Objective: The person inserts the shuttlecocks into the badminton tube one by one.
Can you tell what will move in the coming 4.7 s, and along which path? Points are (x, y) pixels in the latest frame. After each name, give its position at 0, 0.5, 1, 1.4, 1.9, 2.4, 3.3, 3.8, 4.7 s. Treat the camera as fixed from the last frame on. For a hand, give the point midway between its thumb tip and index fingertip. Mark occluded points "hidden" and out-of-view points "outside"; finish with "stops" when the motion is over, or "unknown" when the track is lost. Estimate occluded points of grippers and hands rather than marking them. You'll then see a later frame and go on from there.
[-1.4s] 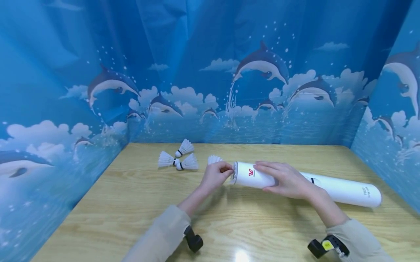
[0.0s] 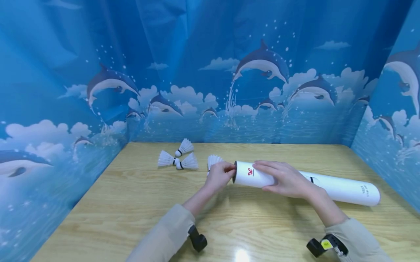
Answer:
white feather shuttlecock: (214, 161) (214, 161) (214, 161) (214, 161) (214, 161) (214, 161) (214, 173) (213, 178) (214, 172)
left hand: (236, 170) (234, 169) (220, 164) (211, 160) (210, 155) (211, 155) (212, 164) (212, 167) (210, 163)

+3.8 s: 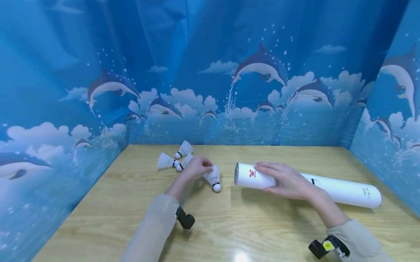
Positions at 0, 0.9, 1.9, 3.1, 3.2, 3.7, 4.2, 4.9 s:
white feather shuttlecock: (213, 178) (214, 172) (231, 168) (237, 172) (237, 172) (238, 170) hidden hidden
left hand: (211, 168) (209, 164) (221, 167) (235, 176) (235, 176) (238, 177) stops

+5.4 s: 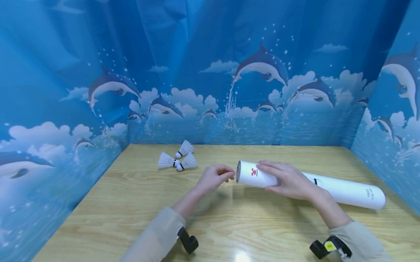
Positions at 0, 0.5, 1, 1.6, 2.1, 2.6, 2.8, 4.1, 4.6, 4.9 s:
white feather shuttlecock: (168, 162) (168, 162) (168, 162) (168, 162) (168, 162) (166, 162) (166, 163) (163, 163) (175, 161) (182, 161)
left hand: (234, 174) (210, 163) (182, 159) (160, 156) (154, 159) (159, 162) (160, 162) (154, 165) (167, 162) (174, 162)

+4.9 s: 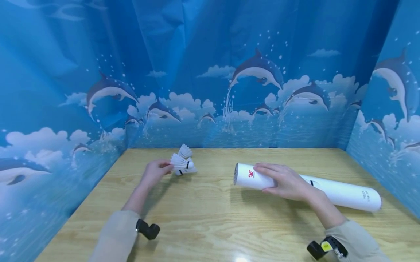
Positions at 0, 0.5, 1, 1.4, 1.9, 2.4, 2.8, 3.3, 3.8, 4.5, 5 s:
white feather shuttlecock: (181, 163) (193, 164) (212, 168) (222, 172) (228, 172) (230, 173) (230, 173) (231, 172) (233, 171) hidden hidden
left hand: (172, 165) (184, 167) (203, 172) (213, 174) (223, 177) (225, 175) (228, 176) (231, 176) (235, 179) (236, 179) (230, 178)

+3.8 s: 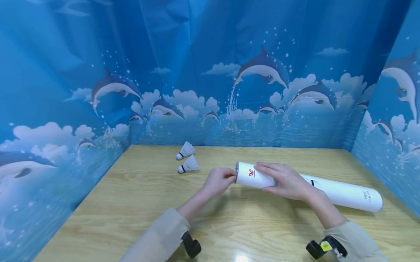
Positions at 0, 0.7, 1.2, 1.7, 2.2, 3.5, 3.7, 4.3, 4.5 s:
white feather shuttlecock: (189, 165) (189, 165) (189, 165) (189, 165) (189, 165) (194, 166) (192, 168) (193, 171) (193, 174)
left hand: (237, 177) (239, 178) (233, 176) (216, 170) (194, 158) (194, 160) (193, 161) (193, 163) (192, 166)

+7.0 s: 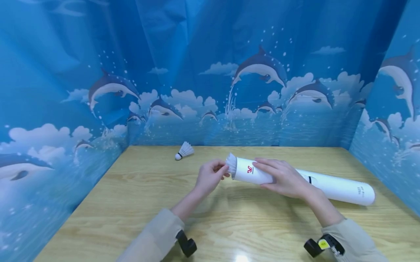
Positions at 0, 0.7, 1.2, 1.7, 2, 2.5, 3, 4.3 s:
left hand: (229, 167) (233, 169) (237, 172) (238, 175) (237, 176) (237, 176) (237, 176) (205, 159)

